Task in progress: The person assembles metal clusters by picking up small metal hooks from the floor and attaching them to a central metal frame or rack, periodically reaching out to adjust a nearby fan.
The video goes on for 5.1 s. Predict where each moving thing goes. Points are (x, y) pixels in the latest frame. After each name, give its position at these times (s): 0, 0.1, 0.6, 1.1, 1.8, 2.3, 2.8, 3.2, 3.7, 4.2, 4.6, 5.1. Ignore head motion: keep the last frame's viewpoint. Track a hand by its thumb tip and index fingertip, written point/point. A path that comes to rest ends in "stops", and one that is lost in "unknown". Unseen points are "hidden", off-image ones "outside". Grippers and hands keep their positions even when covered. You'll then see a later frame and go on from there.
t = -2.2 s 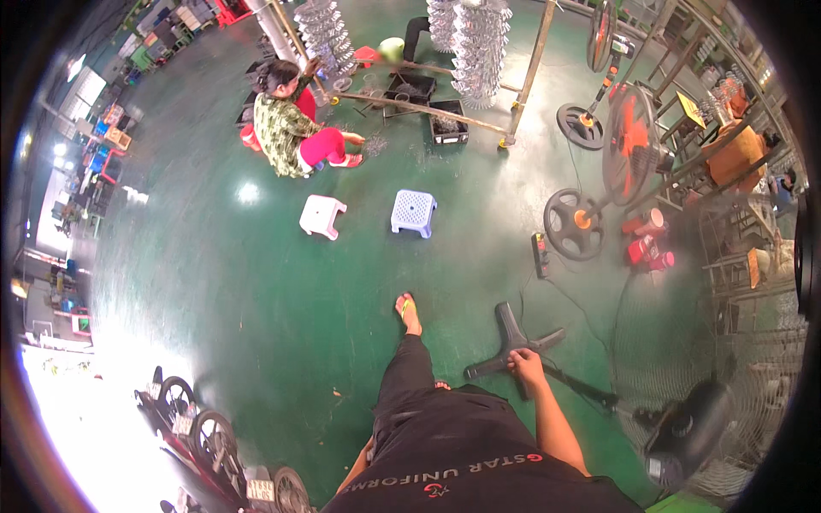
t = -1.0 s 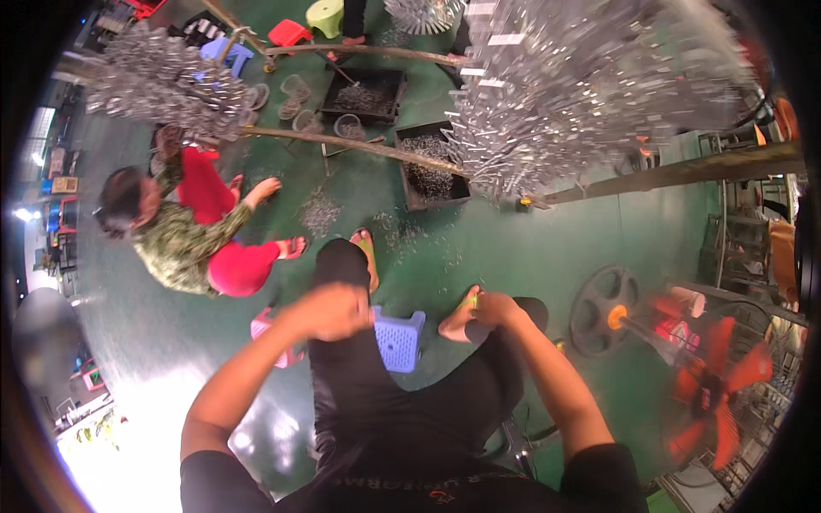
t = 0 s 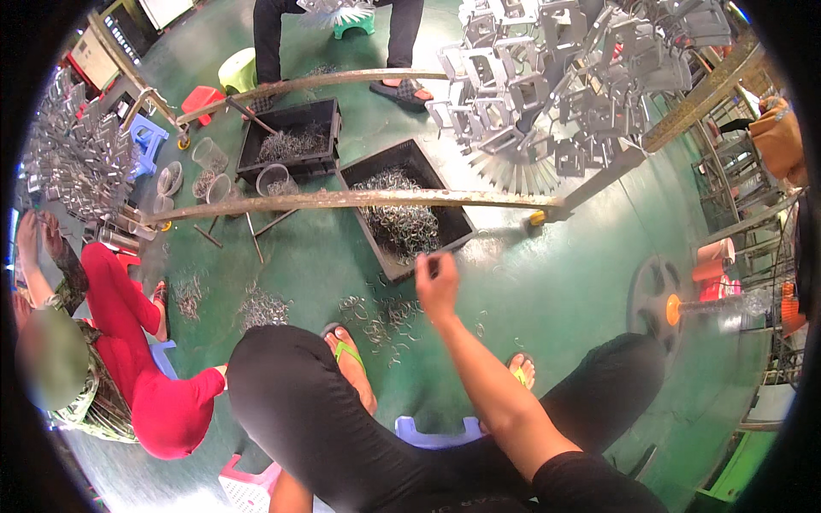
hanging rack of silver metal parts: (558, 80) (558, 80) (516, 158) (470, 119) (407, 74) (407, 74) (407, 74) (407, 74) (407, 74) (407, 74) (553, 77) (561, 103)
loose bunch of small metal hooks: (385, 318) (385, 318) (385, 318) (385, 318) (385, 318) (385, 318) (405, 329) (363, 318) stops
left hand: (326, 397)/(328, 404) (316, 388)/(320, 396) (328, 345)/(351, 365) (390, 302)/(386, 300) (466, 312)/(460, 283) (490, 252)/(493, 231) (424, 304)/(435, 286) (482, 350)/(488, 322) (436, 369)/(436, 339) (415, 159)/(417, 155) (454, 135)/(477, 140) (496, 153)/(514, 163)
right hand: (422, 260)/(430, 260) (467, 224)/(469, 230) (505, 167)/(512, 170) (519, 160)/(542, 155) (537, 254)/(558, 249) (470, 284)/(467, 265) (464, 312)/(468, 296) (550, 242)/(550, 235) (466, 306)/(455, 285) (510, 168)/(500, 162) (544, 178)/(539, 174) (551, 221)/(569, 212)

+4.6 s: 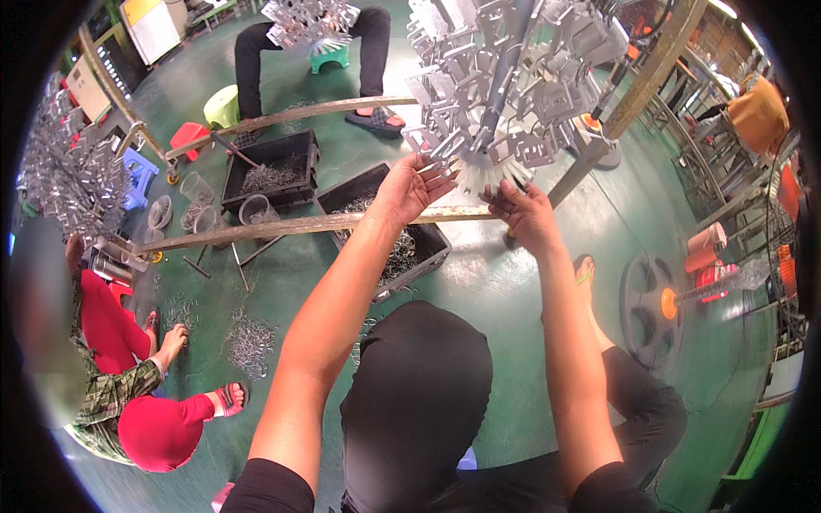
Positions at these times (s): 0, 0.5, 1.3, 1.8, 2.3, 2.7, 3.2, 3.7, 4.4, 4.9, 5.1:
hanging rack of silver metal parts: (503, 83) (509, 105) (485, 105) (489, 124) (489, 124) (489, 124) (484, 75) (482, 108) stops
loose bunch of small metal hooks: (341, 338) (341, 338) (341, 338) (341, 338) (341, 338) (341, 338) (341, 338) (341, 338) (341, 338) (378, 341) (397, 346)
left hand: (417, 154)/(440, 156) (455, 164)/(474, 172) (446, 195)/(460, 201) (488, 214)/(488, 196) (495, 214)/(494, 206) (528, 226)/(512, 182) (499, 206)/(489, 171) (482, 254)/(464, 237) (383, 390)/(369, 377) (372, 361)/(357, 348) (335, 310)/(318, 300)
right hand: (506, 183)/(502, 181) (514, 221)/(532, 210) (489, 196)/(493, 192) (488, 206)/(494, 204) (503, 200)/(503, 199) (511, 225)/(509, 222) (563, 179)/(559, 174) (519, 250)/(517, 250) (403, 351)/(406, 349) (440, 360)/(443, 356) (432, 365)/(434, 356)

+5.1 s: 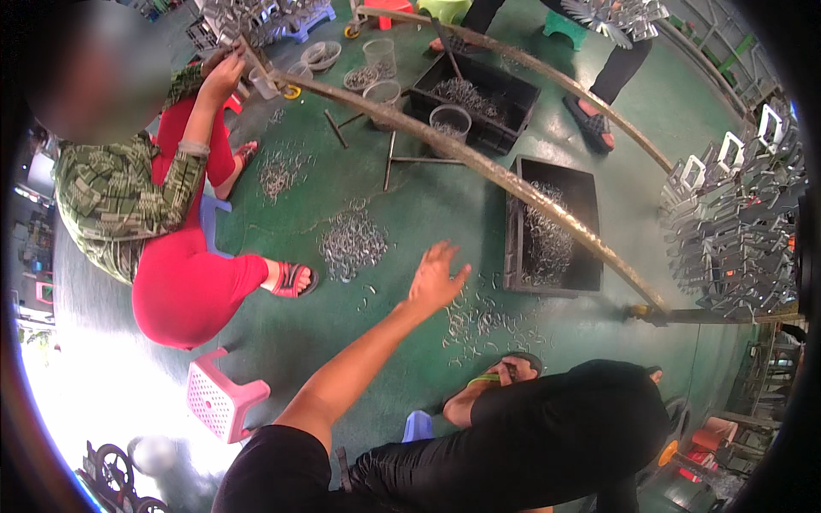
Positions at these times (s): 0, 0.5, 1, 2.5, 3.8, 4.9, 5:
left hand: (467, 270)/(456, 248) (409, 114)/(389, 97) (411, 116)/(394, 103) (480, 313)/(475, 280) (441, 383)/(456, 365) (403, 355)/(397, 333) (405, 345)/(399, 324)
right hand: (501, 369)/(507, 362) (496, 370)/(500, 366) (496, 368)/(501, 365) (486, 367)/(491, 363) (508, 341)/(530, 324) (514, 361)/(532, 344) (500, 372)/(516, 354)

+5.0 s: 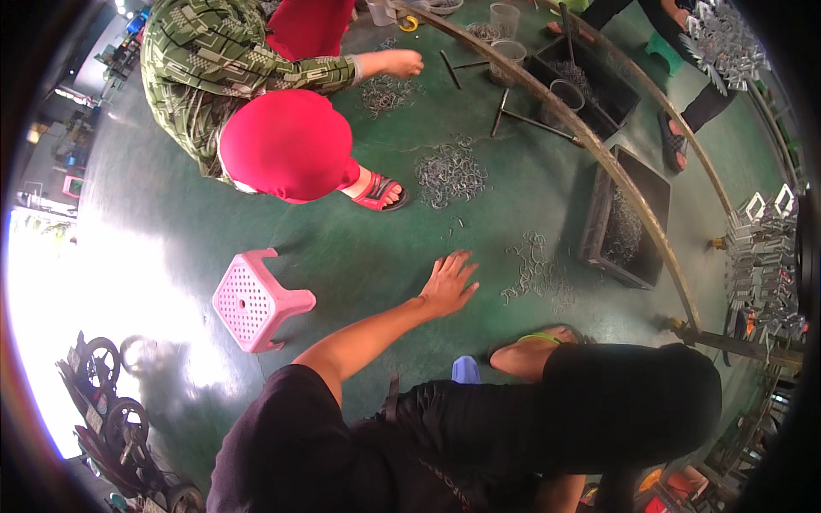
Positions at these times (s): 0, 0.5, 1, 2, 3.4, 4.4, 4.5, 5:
loose bunch of small metal hooks: (536, 267) (536, 267) (536, 267) (536, 267) (522, 272) (597, 295) stops
handful of small metal hooks: hidden hidden hidden hidden hidden (470, 231) (480, 240) (671, 313)
left hand: (474, 287)/(474, 265) (448, 154)/(436, 146) (389, 119)/(360, 120) (422, 109)/(433, 109) (482, 280)/(485, 259) (471, 247)/(472, 243) (483, 252)/(484, 247) (687, 320)/(689, 304)
right hand: (549, 339)/(569, 325) (514, 356)/(533, 342) (510, 363)/(529, 349) (513, 366)/(533, 350) (527, 279)/(533, 253) (542, 324)/(559, 308) (551, 315)/(565, 299) (657, 328)/(663, 320)

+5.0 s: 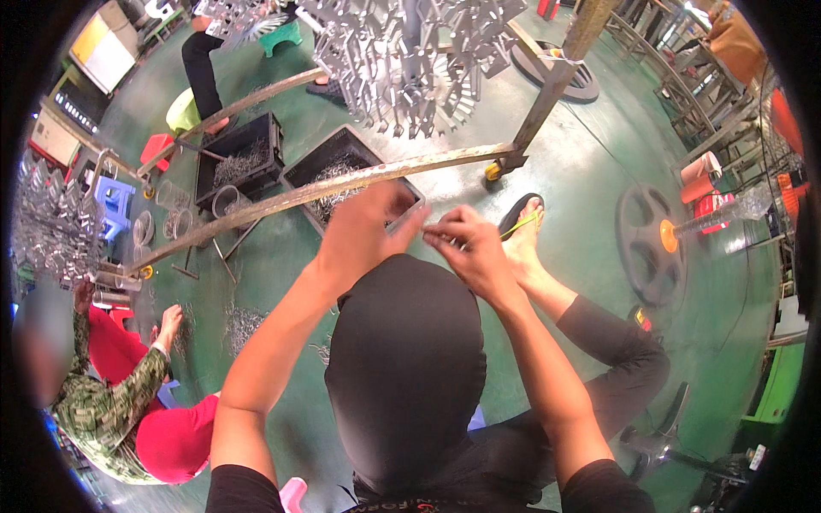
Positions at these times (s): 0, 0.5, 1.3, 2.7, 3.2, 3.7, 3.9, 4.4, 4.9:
hanging rack of silver metal parts: (410, 54) (410, 54) (410, 54) (410, 54) (410, 54) (410, 54) (410, 54) (410, 54) (421, 14)
handful of small metal hooks: (413, 224) (428, 127) (429, 112) (448, 111) (433, 108) (431, 122) (429, 140) (438, 126) (437, 99)
left hand: (421, 213)/(408, 200) (426, 120)/(412, 134) (433, 96)/(417, 115) (445, 101)/(433, 108) (435, 117)/(430, 107) (440, 123)/(432, 121) (444, 143)/(438, 136) (448, 127)/(443, 124) (447, 105)/(441, 106)
right hand: (430, 243)/(427, 229) (445, 152)/(446, 139) (437, 130)/(437, 123) (450, 118)/(452, 116) (442, 105)/(446, 104) (443, 127)/(461, 127) (442, 140)/(462, 136) (443, 123)/(462, 136) (444, 89)/(458, 98)

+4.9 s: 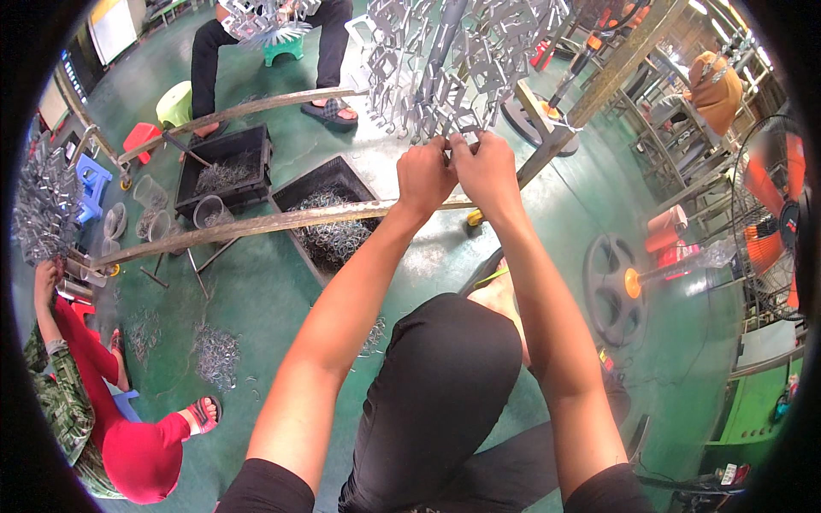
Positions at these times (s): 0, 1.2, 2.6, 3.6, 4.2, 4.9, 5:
hanging rack of silver metal parts: (455, 64) (448, 82) (459, 88) (457, 104) (452, 49) (459, 49) (459, 49)
handful of small metal hooks: (448, 146) (449, 164) (435, 175) (431, 189) (414, 199) (421, 198) (434, 192)
left hand: (455, 153)/(449, 153) (459, 164)/(451, 166) (429, 157)/(444, 161) (427, 170)/(440, 176) (412, 173)/(426, 182) (433, 184)/(434, 193) (454, 182)/(451, 181)
right hand: (458, 139)/(467, 149) (467, 143)/(475, 147) (469, 152)/(478, 150) (460, 162)/(471, 160) (465, 172)/(493, 171) (467, 178)/(492, 168) (467, 180)/(491, 168)

